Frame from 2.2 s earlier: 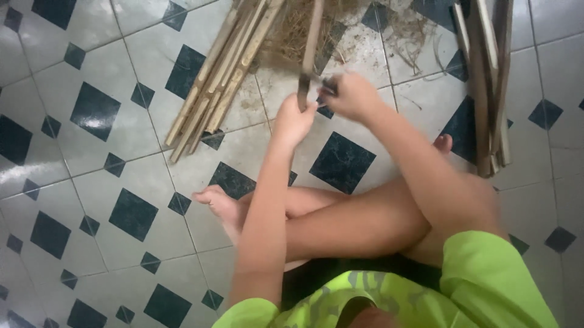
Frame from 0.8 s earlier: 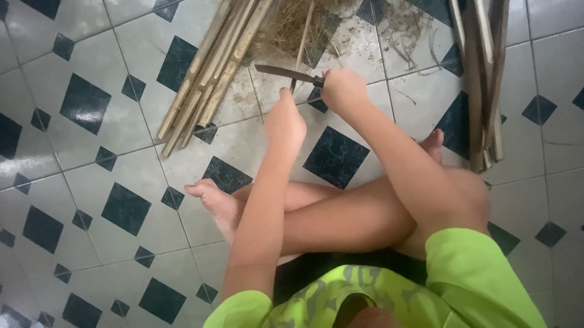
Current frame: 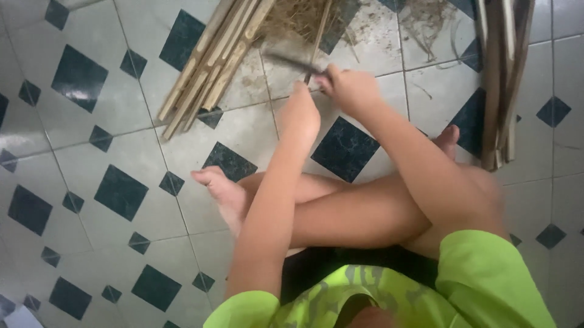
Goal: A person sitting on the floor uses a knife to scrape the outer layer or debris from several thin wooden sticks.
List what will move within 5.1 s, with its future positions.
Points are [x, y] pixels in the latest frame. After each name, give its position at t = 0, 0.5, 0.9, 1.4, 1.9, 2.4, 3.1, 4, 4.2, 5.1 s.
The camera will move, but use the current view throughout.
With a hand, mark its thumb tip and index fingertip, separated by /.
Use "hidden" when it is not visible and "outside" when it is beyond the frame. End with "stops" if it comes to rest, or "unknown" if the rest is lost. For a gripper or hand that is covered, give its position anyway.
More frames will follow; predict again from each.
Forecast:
left hand: [303, 99]/[299, 89] [308, 97]/[309, 96] [310, 103]/[307, 96] [316, 101]/[312, 99] [314, 103]/[311, 101] [312, 103]/[310, 102] [310, 104]/[310, 101] [313, 65]/[312, 79] [325, 69]/[327, 75] [332, 64]/[338, 73]
right hand: [321, 80]/[334, 78] [321, 75]/[346, 80] [325, 75]/[351, 78] [350, 81]/[361, 82] [358, 63]/[364, 63] [359, 54]/[363, 58] [368, 19]/[372, 23] [373, 43]/[380, 58] [380, 28]/[379, 52] [356, 37]/[355, 21]

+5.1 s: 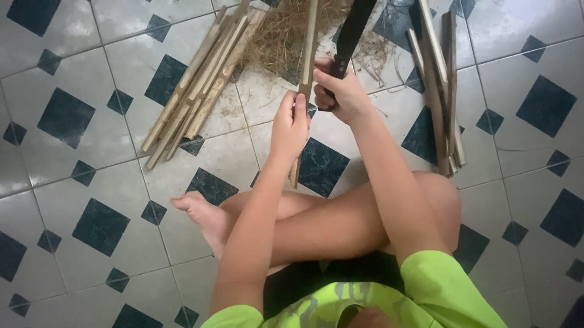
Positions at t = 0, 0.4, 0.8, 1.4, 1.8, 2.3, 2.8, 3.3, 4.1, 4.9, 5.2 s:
left hand: [300, 98]/[307, 105] [296, 98]/[306, 104] [294, 96]/[301, 102] [296, 95]/[296, 98] [297, 96]/[297, 98] [300, 99]/[303, 104] [293, 93]/[303, 104] [294, 106]/[289, 94] [306, 132]/[304, 126] [298, 112]/[291, 103] [302, 115]/[295, 106]
right hand: [318, 75]/[316, 62] [313, 81]/[314, 61] [307, 83]/[309, 68] [310, 76]/[311, 73] [312, 74]/[314, 74] [315, 71]/[316, 69] [315, 75]/[315, 68] [318, 97]/[314, 91] [348, 66]/[346, 67] [319, 85]/[317, 83] [312, 98]/[316, 96]

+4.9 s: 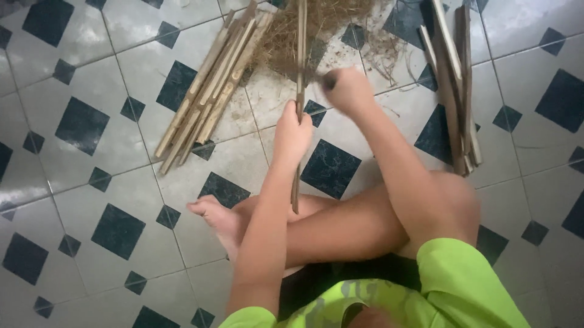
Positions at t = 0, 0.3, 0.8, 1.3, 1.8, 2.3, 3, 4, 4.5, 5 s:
left hand: [306, 113]/[299, 104] [311, 115]/[304, 107] [322, 129]/[312, 122] [326, 117]/[330, 127] [325, 113]/[334, 122] [320, 102]/[331, 116] [298, 87]/[297, 89] [278, 88]/[284, 75] [273, 84]/[290, 99] [280, 92]/[284, 99]
right hand: [327, 86]/[326, 84] [321, 98]/[324, 96] [366, 67]/[365, 71] [371, 58]/[371, 68] [352, 42]/[356, 22] [338, 54]/[339, 34] [335, 78]/[326, 79] [325, 89]/[310, 108] [306, 101]/[307, 87] [329, 60]/[336, 61]

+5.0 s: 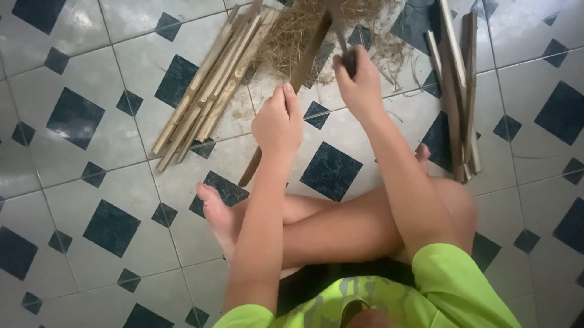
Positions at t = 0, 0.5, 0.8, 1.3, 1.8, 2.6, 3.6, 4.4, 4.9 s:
left hand: [288, 90]/[290, 98] [287, 89]/[288, 102] [286, 89]/[286, 103] [288, 91]/[289, 105] [294, 95]/[293, 114] [297, 91]/[293, 114] [314, 96]/[308, 109] [300, 91]/[313, 108] [294, 93]/[310, 110]
right hand: [337, 60]/[344, 62] [337, 63]/[341, 50] [343, 60]/[350, 58] [358, 53]/[368, 46] [381, 30]/[374, 40] [362, 46]/[374, 28] [378, 39]/[381, 35] [378, 35]/[376, 36] [336, 58]/[337, 63]

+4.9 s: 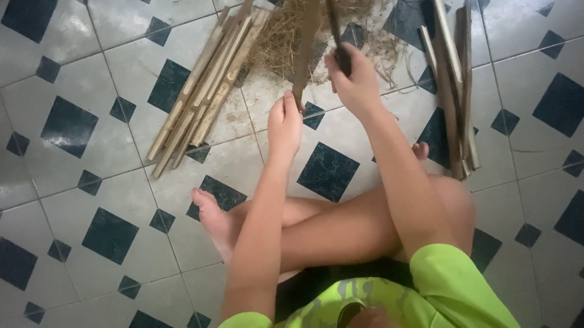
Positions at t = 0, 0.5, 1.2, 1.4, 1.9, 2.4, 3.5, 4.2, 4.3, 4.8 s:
left hand: [287, 95]/[304, 111] [288, 94]/[298, 88] [284, 93]/[296, 103] [284, 95]/[300, 100] [292, 99]/[306, 100] [292, 106]/[306, 105] [276, 97]/[299, 99] [290, 94]/[304, 104] [292, 95]/[306, 105] [294, 97]/[305, 100]
right hand: [329, 58]/[329, 63] [315, 91]/[315, 88] [308, 101]/[318, 108] [312, 102]/[316, 108] [320, 99]/[318, 101] [326, 88]/[323, 89] [314, 89]/[320, 86] [315, 95]/[320, 101] [324, 91]/[326, 98] [327, 99]/[319, 89]

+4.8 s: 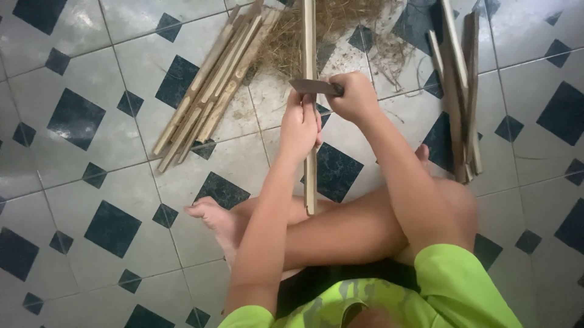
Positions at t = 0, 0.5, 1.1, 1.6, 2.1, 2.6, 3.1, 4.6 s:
left hand: [304, 96]/[315, 99] [339, 128]/[349, 125] [287, 90]/[305, 106] [310, 100]/[319, 94] [346, 139]/[352, 146] [298, 95]/[319, 102] [303, 95]/[318, 111] [303, 101]/[306, 92]
right hand: [336, 99]/[328, 89] [384, 42]/[384, 54] [324, 86]/[330, 92] [334, 88]/[338, 92] [386, 45]/[380, 51] [333, 83]/[338, 83] [329, 95]/[329, 90] [327, 85]/[330, 76]

